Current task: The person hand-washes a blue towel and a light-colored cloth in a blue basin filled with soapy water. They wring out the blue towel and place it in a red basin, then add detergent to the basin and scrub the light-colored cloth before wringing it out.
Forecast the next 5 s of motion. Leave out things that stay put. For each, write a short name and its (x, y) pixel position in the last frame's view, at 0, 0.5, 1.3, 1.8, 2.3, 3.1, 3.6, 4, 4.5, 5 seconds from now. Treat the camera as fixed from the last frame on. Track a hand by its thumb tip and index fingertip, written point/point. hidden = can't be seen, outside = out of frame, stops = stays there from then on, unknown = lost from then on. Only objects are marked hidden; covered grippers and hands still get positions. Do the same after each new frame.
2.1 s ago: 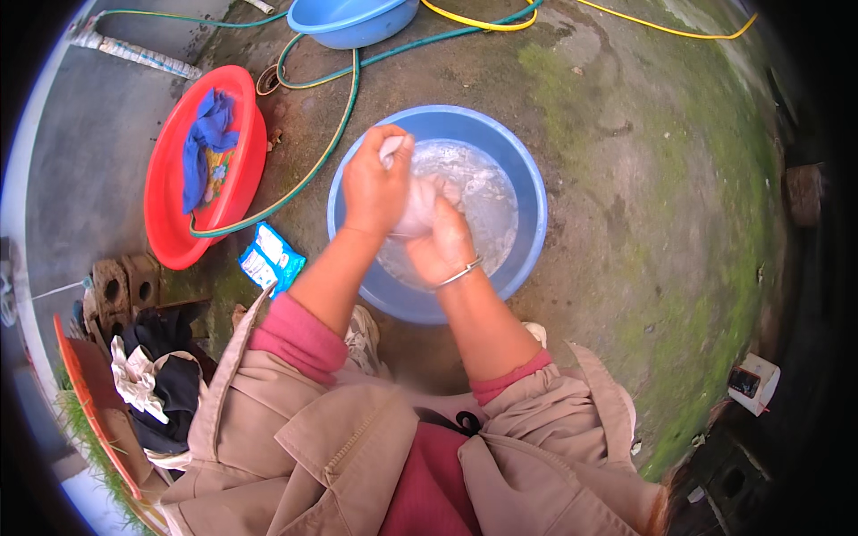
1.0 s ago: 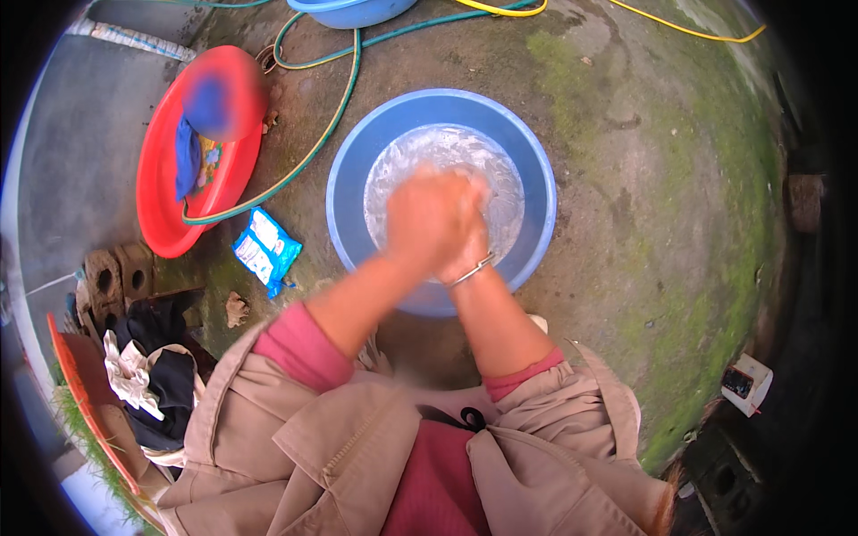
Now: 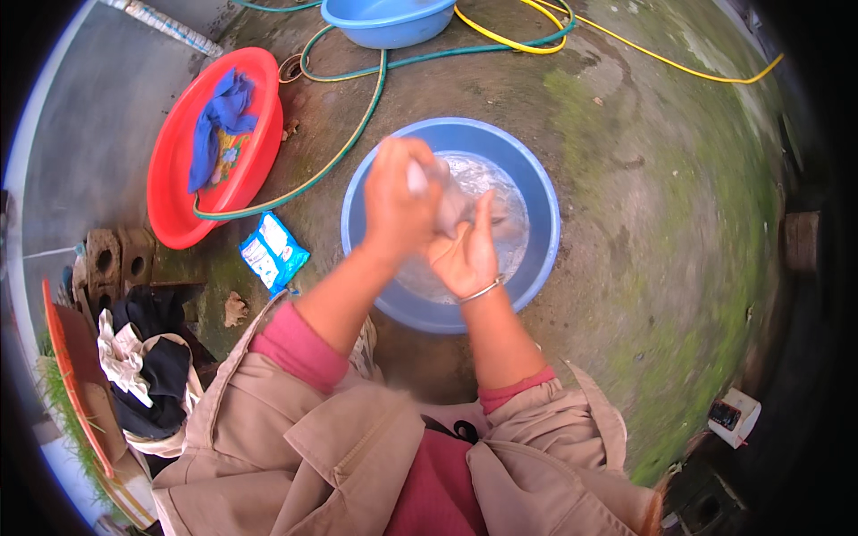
pale pink cloth: (444, 198) (462, 216) (457, 188) (424, 192) (453, 222) (492, 208) (470, 180) (476, 214) (453, 207) (436, 210)
left hand: (429, 185)/(429, 170) (471, 182)/(476, 160) (411, 179)/(405, 146) (416, 185)/(392, 165) (379, 268)/(382, 240) (441, 249)/(457, 230) (184, 247)/(185, 242) (304, 453)/(305, 454) (217, 463)/(222, 471) (151, 388)/(141, 389)
right hand: (484, 195)/(443, 190) (468, 198)/(448, 189) (506, 178)/(479, 161) (476, 182)/(459, 169) (522, 174)/(498, 158) (540, 157)/(490, 141) (496, 146)/(469, 141) (496, 169)/(486, 162) (469, 164)/(460, 161) (453, 180)/(437, 165)

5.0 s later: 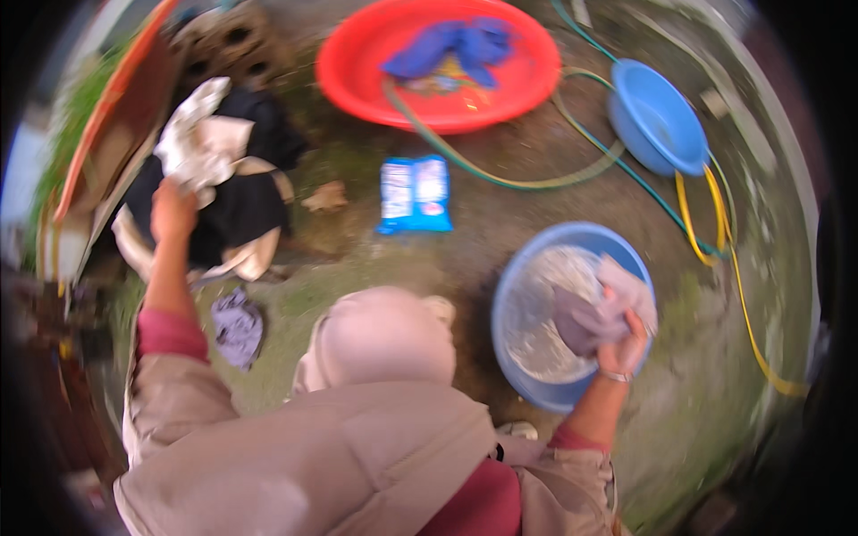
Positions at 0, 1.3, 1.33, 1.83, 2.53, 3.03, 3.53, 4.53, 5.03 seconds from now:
pale pink cloth: (597, 314) (620, 379) (622, 380) (652, 365) (641, 349) (599, 359) (634, 385) (629, 405) (637, 363)
white soap bar: hidden (665, 350) (664, 352) (686, 391) (631, 334) (600, 329) (625, 370) (658, 415) (655, 422)
left hand: (188, 192)/(175, 182) (648, 354)/(675, 314) (645, 360)/(674, 314) (621, 349)/(632, 331) (622, 363)/(649, 335) (625, 304)/(618, 307) (619, 391)/(636, 370) (617, 345)/(592, 353) (641, 339)/(653, 317)
right hand: (628, 313)/(621, 288) (679, 360)/(668, 325) (679, 362)/(669, 329) (694, 401)/(693, 379) (650, 362)/(637, 324) (619, 349)/(585, 320) (632, 379)/(630, 345) (662, 441)/(674, 408) (662, 446)/(675, 417)

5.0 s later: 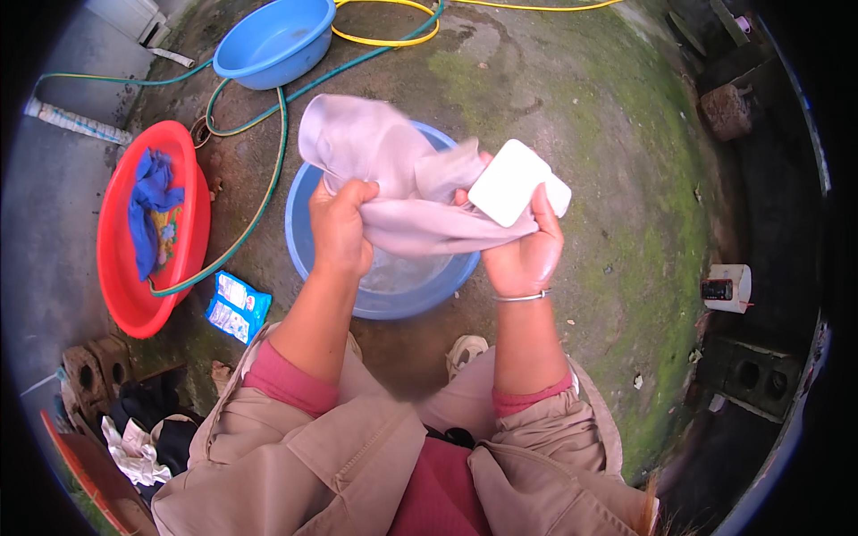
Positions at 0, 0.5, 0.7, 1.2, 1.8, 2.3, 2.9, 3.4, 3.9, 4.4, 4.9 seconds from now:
pale pink cloth: (402, 194) (451, 238) (461, 221) (452, 220) (446, 224) (440, 222) (386, 181) (462, 211) (460, 208) (447, 211) (434, 210)
white soap bar: (509, 182) (473, 185) (435, 193) (426, 188) (427, 190) (490, 198) (448, 198) (452, 175) (438, 178) (419, 191) (400, 203)
left hand: (374, 182)/(368, 154) (389, 172)/(372, 151) (446, 201)/(397, 148) (435, 204)/(414, 154) (449, 201)/(428, 162) (442, 249)/(429, 174) (403, 215)/(405, 168) (442, 247)/(459, 209) (450, 235)/(451, 182) (449, 236)/(445, 183) (416, 200)/(422, 166)
right hand: (548, 183)/(522, 150) (507, 184)/(472, 160) (464, 192)/(444, 177) (472, 195)/(421, 181) (470, 195)/(420, 184) (528, 179)/(484, 160) (470, 181)/(454, 164) (487, 178)/(458, 154) (465, 184)/(425, 161) (457, 185)/(414, 164) (426, 196)/(392, 190)

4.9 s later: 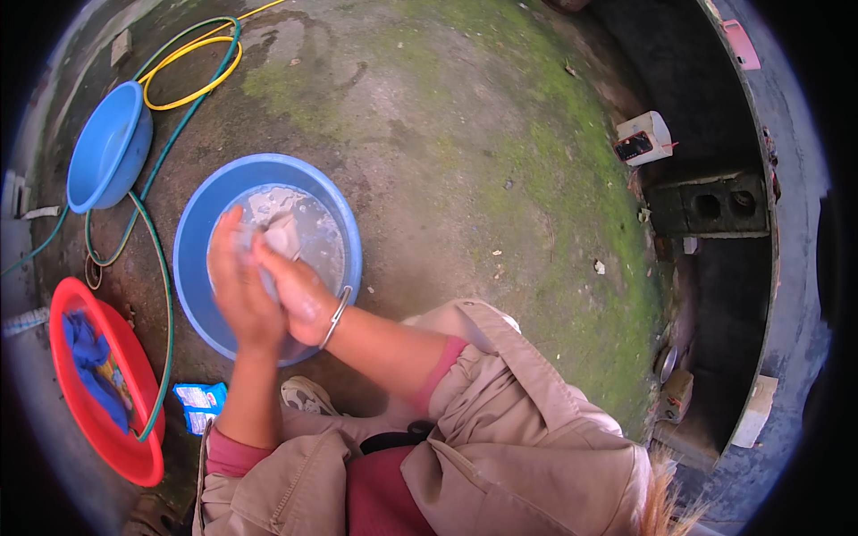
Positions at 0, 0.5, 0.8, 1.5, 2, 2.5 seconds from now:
pale pink cloth: (275, 244) (277, 266) (278, 234) (287, 237) (283, 257) (287, 263)
white soap bar: (242, 256) (237, 274) (241, 261) (254, 227) (248, 267) (244, 263)
left hand: (245, 250)/(238, 212) (201, 242)/(212, 231) (258, 248)/(245, 212) (280, 258)/(260, 214) (226, 237)/(230, 216) (221, 240)/(234, 223)
right hand: (260, 235)/(235, 245) (244, 259)/(225, 261) (265, 224)/(232, 230) (279, 218)/(243, 226) (259, 240)/(231, 240) (256, 243)/(227, 249)

